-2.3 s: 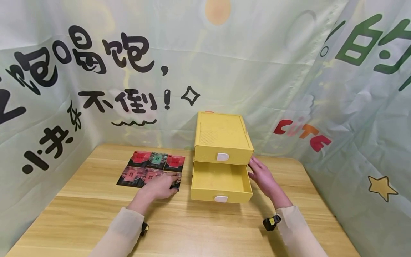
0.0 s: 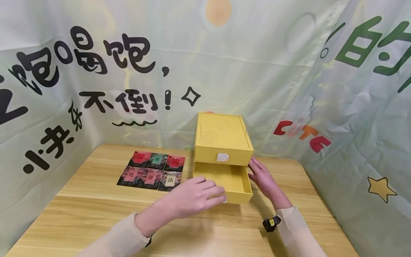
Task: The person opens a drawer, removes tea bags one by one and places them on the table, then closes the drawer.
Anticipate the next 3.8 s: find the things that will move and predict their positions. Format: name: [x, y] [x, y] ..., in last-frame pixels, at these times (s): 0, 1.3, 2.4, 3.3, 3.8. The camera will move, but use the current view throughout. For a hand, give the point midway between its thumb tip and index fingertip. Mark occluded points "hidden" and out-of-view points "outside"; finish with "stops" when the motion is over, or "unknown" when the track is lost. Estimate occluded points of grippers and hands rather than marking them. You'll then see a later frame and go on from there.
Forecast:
yellow drawer with white handle: [222, 188] [221, 187] [221, 182] [221, 176] [220, 173]
left hand: [225, 198] [227, 204] [226, 195] [226, 183] [225, 179]

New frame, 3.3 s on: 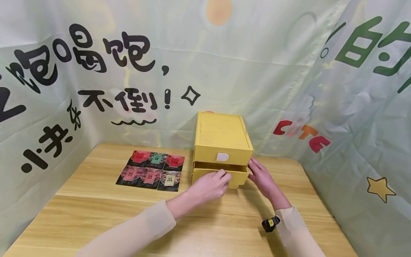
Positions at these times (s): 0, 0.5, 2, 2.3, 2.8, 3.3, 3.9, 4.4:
yellow drawer with white handle: hidden [221, 183] [221, 183] [221, 183] [217, 182] [217, 183] [217, 185] [217, 191]
left hand: [225, 183] [225, 178] [228, 186] [225, 187] [223, 190] [223, 190] [221, 194] [224, 202]

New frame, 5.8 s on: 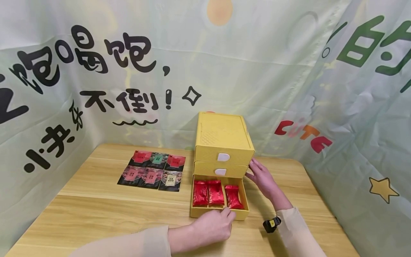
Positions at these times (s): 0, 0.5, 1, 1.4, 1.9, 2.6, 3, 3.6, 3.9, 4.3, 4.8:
left hand: [228, 224] [227, 226] [233, 225] [232, 208] [217, 188] [207, 202] [206, 200] [205, 197] [206, 195] [207, 193] [206, 189]

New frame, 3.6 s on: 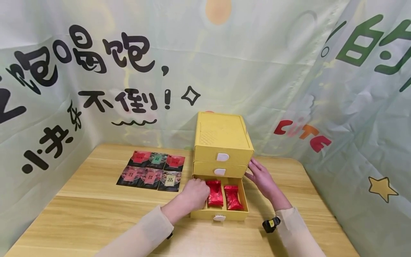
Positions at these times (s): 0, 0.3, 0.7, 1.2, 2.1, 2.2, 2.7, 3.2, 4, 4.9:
shiny red tea bag: hidden hidden hidden hidden [194, 177] [192, 176] [168, 169] [150, 175] [131, 183] [124, 195]
left hand: [205, 197] [206, 195] [207, 193] [205, 189] [193, 179] [190, 179] [166, 177] [145, 179] [127, 186] [126, 196]

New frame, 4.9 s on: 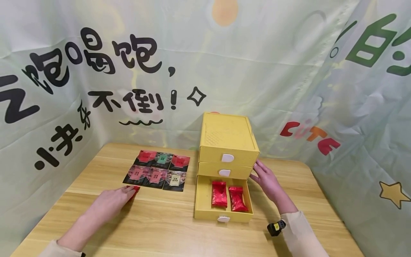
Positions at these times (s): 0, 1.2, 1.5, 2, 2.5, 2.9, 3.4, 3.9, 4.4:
left hand: [132, 195] [141, 200] [155, 193] [180, 186] [199, 189] [213, 192] [223, 196] [225, 200] [227, 201]

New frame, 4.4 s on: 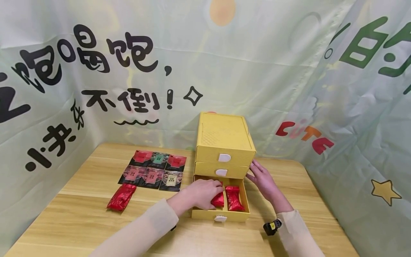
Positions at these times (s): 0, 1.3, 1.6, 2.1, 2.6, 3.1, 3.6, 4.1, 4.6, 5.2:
shiny red tea bag: [217, 196] [218, 192] [216, 191] [206, 189] [192, 184] [167, 181] [151, 182] [146, 191] [144, 196] [140, 199]
left hand: [224, 201] [223, 195] [221, 192] [211, 189] [196, 185] [170, 182] [152, 185] [147, 192] [147, 196] [144, 206]

